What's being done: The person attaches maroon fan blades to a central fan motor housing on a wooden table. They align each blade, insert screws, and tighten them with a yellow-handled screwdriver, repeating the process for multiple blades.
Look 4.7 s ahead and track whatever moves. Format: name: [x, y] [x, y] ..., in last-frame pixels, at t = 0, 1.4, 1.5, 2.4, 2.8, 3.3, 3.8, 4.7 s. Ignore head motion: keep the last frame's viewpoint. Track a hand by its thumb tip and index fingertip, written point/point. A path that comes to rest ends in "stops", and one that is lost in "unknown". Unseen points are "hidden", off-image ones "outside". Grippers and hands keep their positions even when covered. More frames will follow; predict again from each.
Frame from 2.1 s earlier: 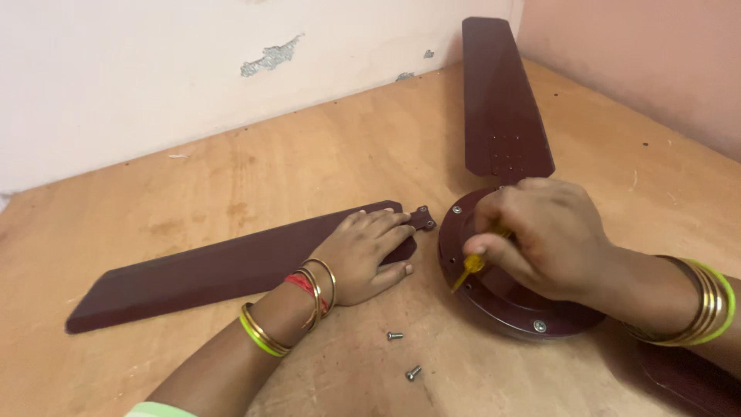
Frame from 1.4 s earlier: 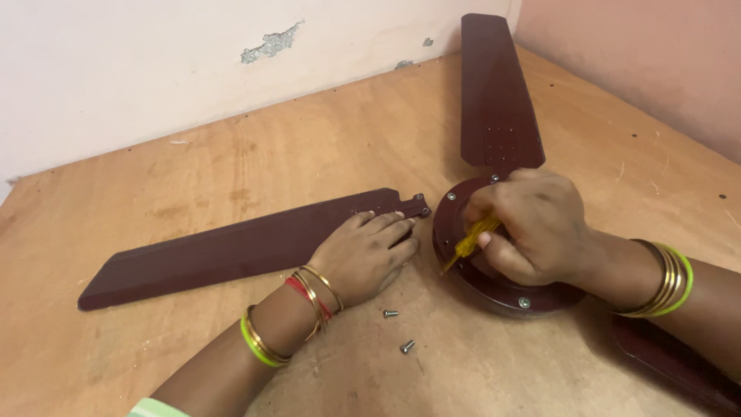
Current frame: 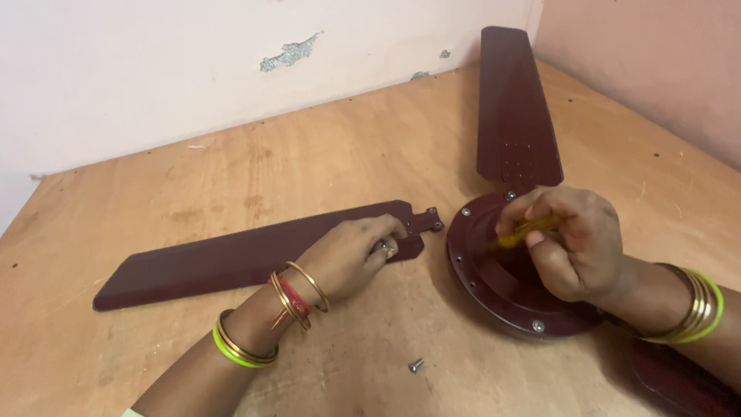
maroon fan blade: [257, 256] [257, 256] [262, 259] [264, 272] [274, 280] [265, 301] [260, 314] [249, 311]
yellow-handled screwdriver: [518, 235] [497, 253] [499, 252] hidden hidden hidden [647, 288] hidden
left hand: [391, 248]/[399, 237] [417, 270]/[410, 215] [390, 273]/[391, 210] [354, 275]/[364, 204] [350, 291]/[369, 207] [349, 329]/[375, 237] [357, 337]/[379, 244] [352, 334]/[366, 241]
right hand: [542, 223]/[540, 205] [464, 268]/[457, 254] [463, 266]/[458, 250] [466, 262]/[460, 251] [469, 249]/[465, 240] [524, 254]/[509, 241] [499, 326]/[517, 294] [507, 320]/[481, 258]

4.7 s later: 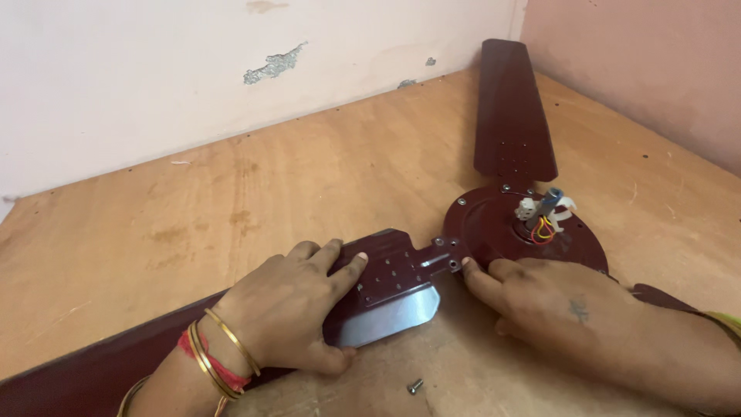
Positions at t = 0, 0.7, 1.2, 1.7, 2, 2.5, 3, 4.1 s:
maroon fan blade: [226, 338] [227, 334] [243, 339] [239, 332] [216, 325] [206, 326] [204, 328] [208, 321]
yellow-handled screwdriver: hidden [611, 276] [612, 280] [550, 254] [514, 239] [498, 234] hidden hidden
left hand: [341, 356]/[353, 254] [350, 351]/[363, 246] [364, 357]/[370, 247] [346, 359]/[403, 264] [337, 353]/[395, 266] [334, 353]/[398, 262] [335, 353]/[398, 264] [336, 352]/[399, 269]
right hand: [504, 333]/[474, 269] [474, 302]/[463, 252] [470, 308]/[464, 250] [479, 310]/[480, 268] [510, 266]/[498, 253] [458, 255]/[471, 251] [455, 240]/[446, 228] [466, 240]/[451, 233]

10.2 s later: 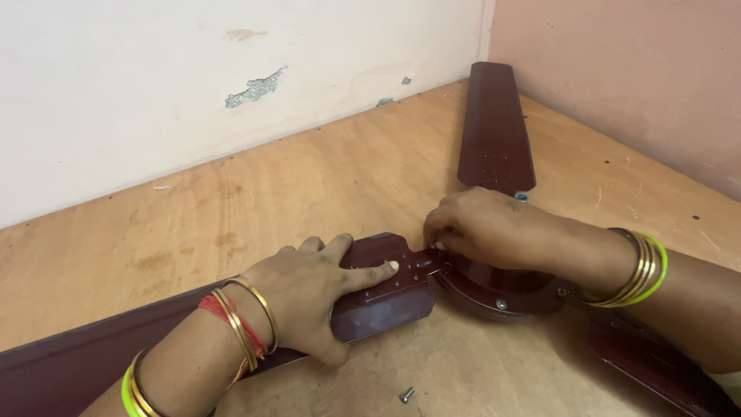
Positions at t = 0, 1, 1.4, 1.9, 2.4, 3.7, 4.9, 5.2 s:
yellow-handled screwdriver: hidden hidden hidden hidden hidden [473, 210] [444, 197] [444, 200]
right hand: [439, 242]/[427, 241] [423, 232]/[445, 235] [436, 244]/[429, 237] [429, 238]/[434, 234] [426, 240]/[441, 236] [455, 208]/[428, 187] [443, 184]/[439, 165] [440, 190]/[444, 167]

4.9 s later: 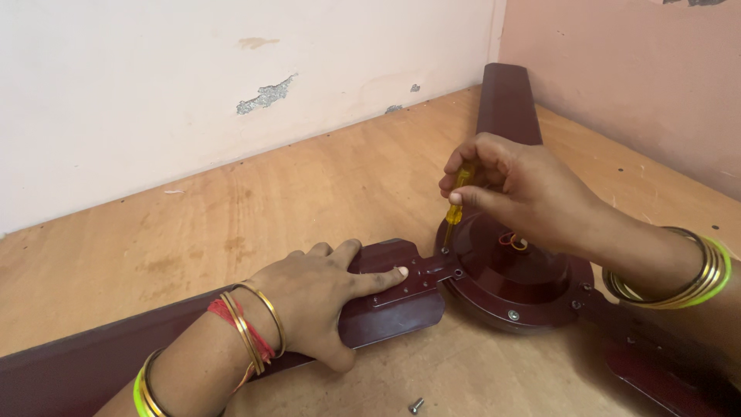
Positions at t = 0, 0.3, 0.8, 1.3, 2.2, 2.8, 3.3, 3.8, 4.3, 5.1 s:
maroon fan blade: [213, 337] [214, 337] [214, 337] [213, 336] [210, 330] [207, 323] [210, 322] [208, 325] [210, 325] [227, 317]
right hand: [455, 193]/[451, 175] [453, 199]/[456, 176] [459, 194]/[433, 164] [445, 206]/[417, 170] [446, 197]/[420, 155] [453, 200]/[423, 168] [448, 194]/[424, 165] [438, 202]/[446, 187] [447, 191]/[429, 162] [440, 193]/[460, 166]

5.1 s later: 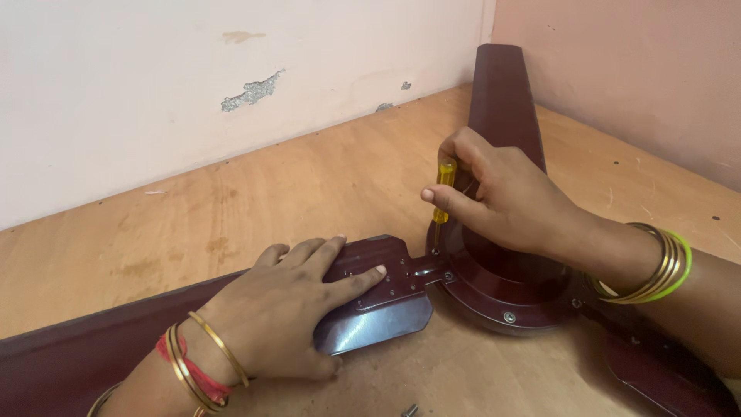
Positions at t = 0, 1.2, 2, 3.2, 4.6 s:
maroon fan blade: [203, 329] [200, 355] [216, 361] [220, 344] [212, 337]
left hand: [328, 361]/[376, 272] [370, 382]/[383, 283] [407, 364]/[407, 318] [407, 338]/[386, 295] [402, 381]/[399, 356]
right hand: [427, 193]/[448, 163] [416, 193]/[435, 191] [417, 191]/[434, 186] [419, 191]/[438, 183] [423, 190]/[442, 176]

